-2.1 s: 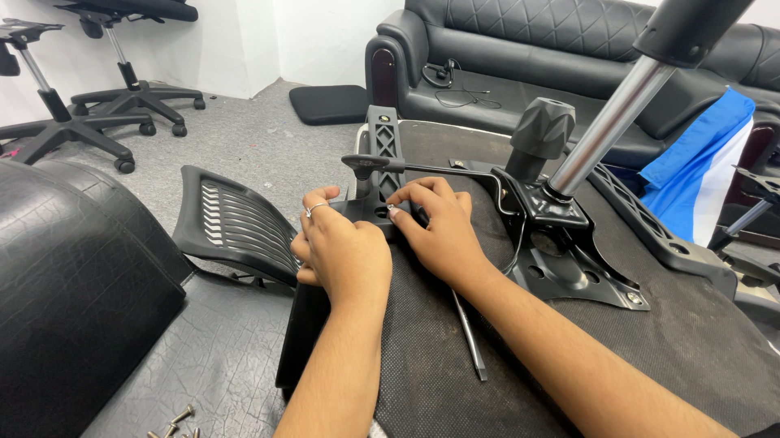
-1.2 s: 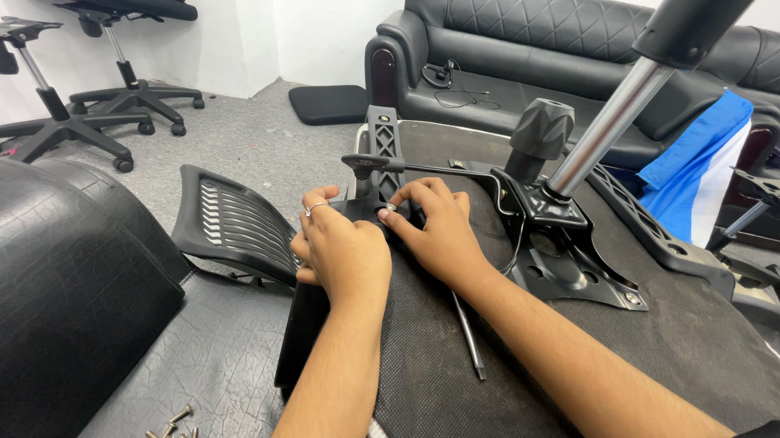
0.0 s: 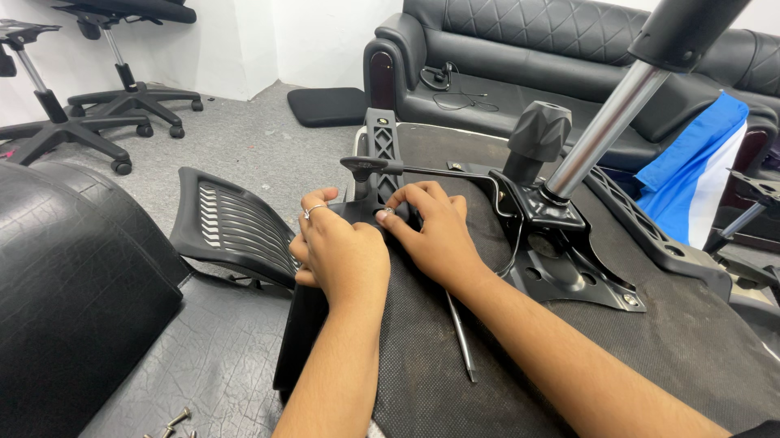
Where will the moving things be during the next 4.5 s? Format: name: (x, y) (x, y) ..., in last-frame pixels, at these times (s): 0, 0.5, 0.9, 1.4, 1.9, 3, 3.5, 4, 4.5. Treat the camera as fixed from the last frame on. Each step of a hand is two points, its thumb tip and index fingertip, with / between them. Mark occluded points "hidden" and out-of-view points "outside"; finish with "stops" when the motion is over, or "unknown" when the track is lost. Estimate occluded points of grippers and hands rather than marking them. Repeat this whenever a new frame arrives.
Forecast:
black-handled flathead screwdriver: (447, 294) (447, 294) (447, 294) (447, 294) (447, 294) (436, 278) (434, 280) (435, 281) (445, 276)
metal bolt: (388, 212) (389, 212) (391, 212) (392, 209) (389, 208) (211, 380) (211, 396) hidden hidden
left hand: (360, 231)/(333, 199) (382, 220)/(337, 195) (390, 233)/(375, 205) (391, 222)/(383, 210) (390, 216)/(385, 209) (212, 385)/(207, 383) (206, 403)/(204, 393) (162, 349)/(165, 346) (329, 172)/(321, 190)
right hand: (383, 224)/(391, 213) (385, 222)/(387, 206) (397, 213)/(394, 183) (430, 205)/(414, 176) (423, 204)/(408, 178) (409, 223)/(415, 193) (407, 222)/(413, 192) (408, 222)/(414, 192) (421, 215)/(423, 184)

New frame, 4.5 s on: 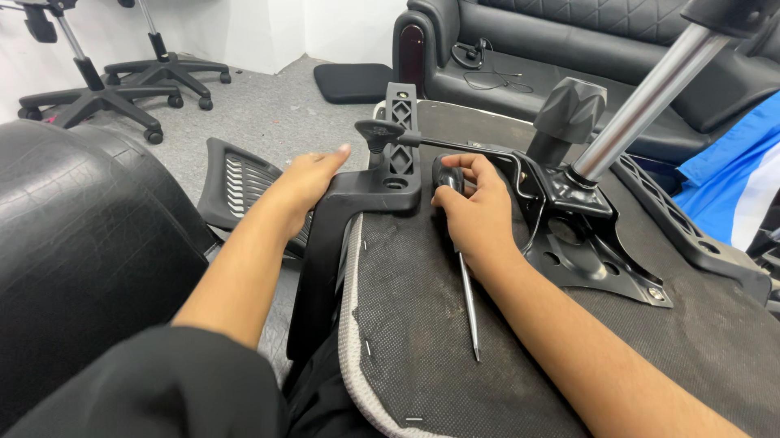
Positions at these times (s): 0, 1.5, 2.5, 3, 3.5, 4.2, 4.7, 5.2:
black-handled flathead screwdriver: (461, 253) (482, 186) (474, 170) (479, 161) (480, 159) (491, 160) (500, 162) (625, 6)
left hand: (348, 147)/(339, 166) (414, 122)/(408, 134) (400, 101)/(398, 122) (398, 91)/(398, 112) (408, 95)/(404, 117) (405, 108)/(396, 96) (404, 107)/(392, 103) (405, 110)/(389, 107)
right hand: (439, 194)/(443, 162) (443, 211)/(454, 175) (435, 213)/(447, 174) (436, 207)/(451, 169) (438, 205)/(452, 171) (441, 205)/(460, 169) (457, 201)/(477, 170) (558, 84)/(568, 64)

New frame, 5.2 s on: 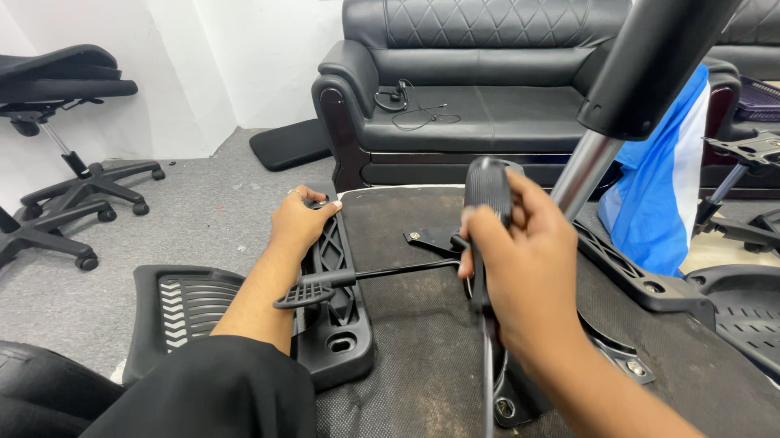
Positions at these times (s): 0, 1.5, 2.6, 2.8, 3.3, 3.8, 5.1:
black-handled flathead screwdriver: (487, 304) (351, 127) (342, 127) (340, 128) (339, 125) (338, 126) (322, 130)
right hand: (469, 216)/(476, 178) (348, 80)/(383, 71) (340, 101)/(369, 58) (339, 98)/(357, 61) (341, 92)/(346, 53) (340, 84)/(358, 45) (311, 81)/(318, 60)

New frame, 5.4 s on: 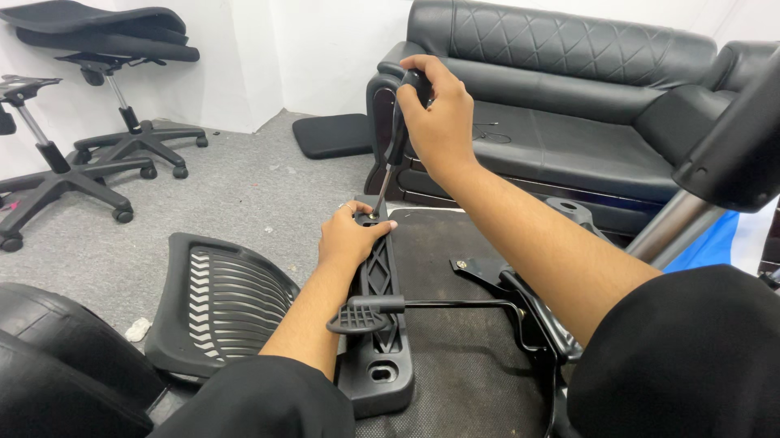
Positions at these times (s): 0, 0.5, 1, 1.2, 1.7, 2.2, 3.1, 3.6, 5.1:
right hand: (405, 90)/(405, 68) (415, 85)/(419, 62) (403, 84)/(408, 61) (414, 84)/(415, 61) (402, 98)/(407, 60) (396, 93)/(404, 49) (385, 106)/(401, 65) (405, 108)/(428, 71) (402, 93)/(404, 58)

